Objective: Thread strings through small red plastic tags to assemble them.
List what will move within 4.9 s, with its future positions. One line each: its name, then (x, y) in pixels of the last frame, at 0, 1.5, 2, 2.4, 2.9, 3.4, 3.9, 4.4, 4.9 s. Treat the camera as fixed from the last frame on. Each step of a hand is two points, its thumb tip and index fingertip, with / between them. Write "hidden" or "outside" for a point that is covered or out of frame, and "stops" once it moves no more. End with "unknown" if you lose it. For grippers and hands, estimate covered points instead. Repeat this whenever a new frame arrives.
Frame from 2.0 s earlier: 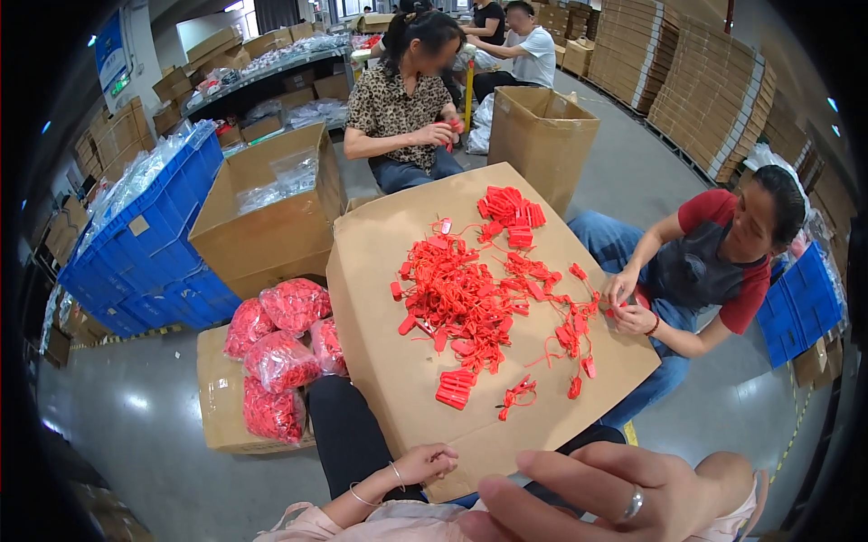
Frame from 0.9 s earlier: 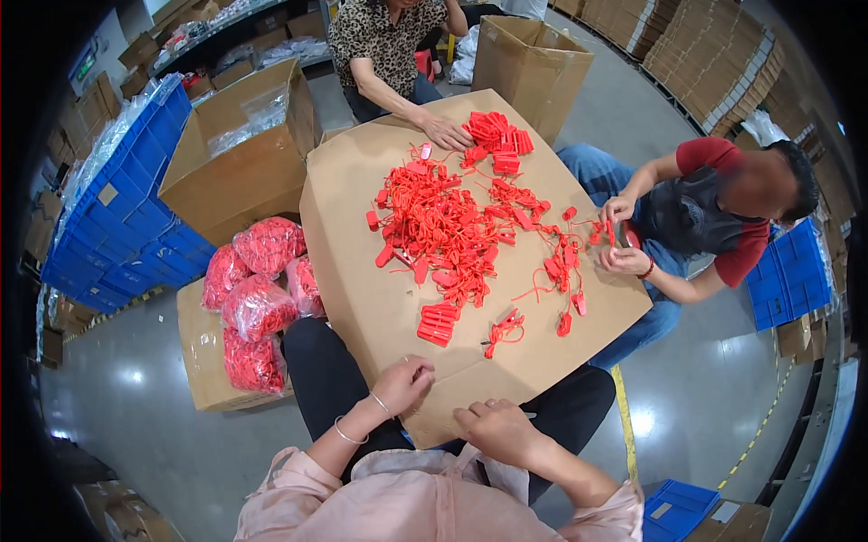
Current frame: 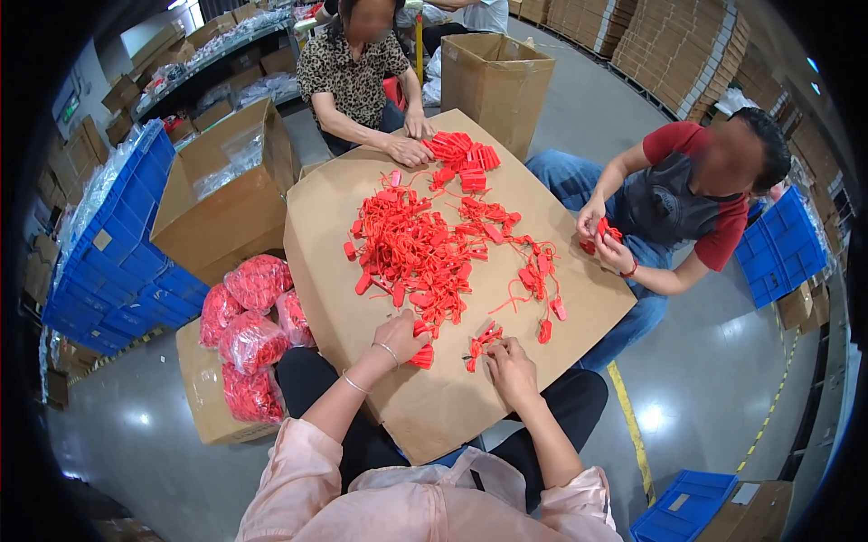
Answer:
red plastic tag: (397, 348) hidden (434, 377) (434, 390) (437, 391) (440, 395) stops
red string with clip: (483, 344) (468, 377) (486, 381) (484, 366) (474, 361) (472, 361) (469, 360) (471, 359) (476, 357)
left hand: (427, 337)/(407, 323) (388, 328)/(383, 321) (429, 378)/(438, 373) (434, 395)/(440, 381) (437, 399)/(445, 382) (438, 402)/(449, 383) (442, 403)/(452, 382) stops
right hand: (491, 360)/(495, 352) (436, 411)/(435, 409) (461, 397)/(460, 395) stops

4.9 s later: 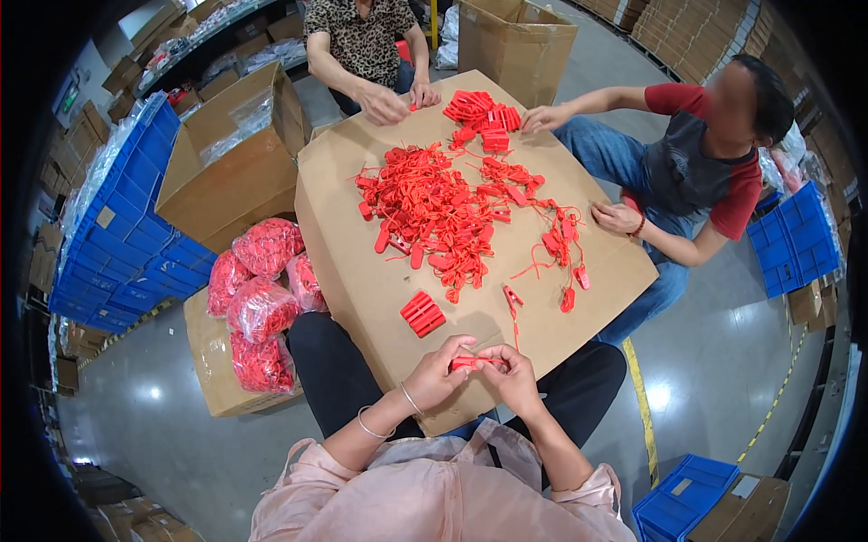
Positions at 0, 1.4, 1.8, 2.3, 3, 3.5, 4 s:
left hand: (467, 371)/(474, 342) (468, 365)/(469, 344) (466, 365)/(470, 344) (468, 365)/(470, 346) (468, 368)/(470, 348) (467, 360)/(475, 352) (470, 352)/(472, 359)

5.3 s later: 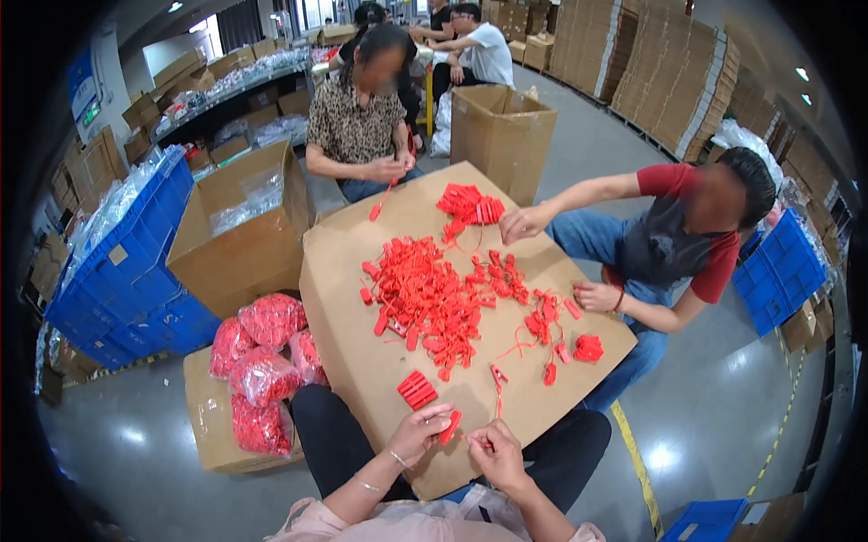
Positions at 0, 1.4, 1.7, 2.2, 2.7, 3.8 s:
red plastic tag: (449, 425) (459, 414) (460, 415) (463, 419) stops
left hand: (445, 418)/(450, 407) (450, 413)/(456, 410) (451, 415)/(457, 413) (453, 420)/(457, 417) (455, 421)/(459, 419) (462, 434)/(459, 410)
right hand: (472, 441)/(475, 438) (473, 426)/(476, 423) (474, 428)/(479, 424) (474, 428)/(479, 427) (472, 429)/(479, 419) (472, 433)/(477, 426)

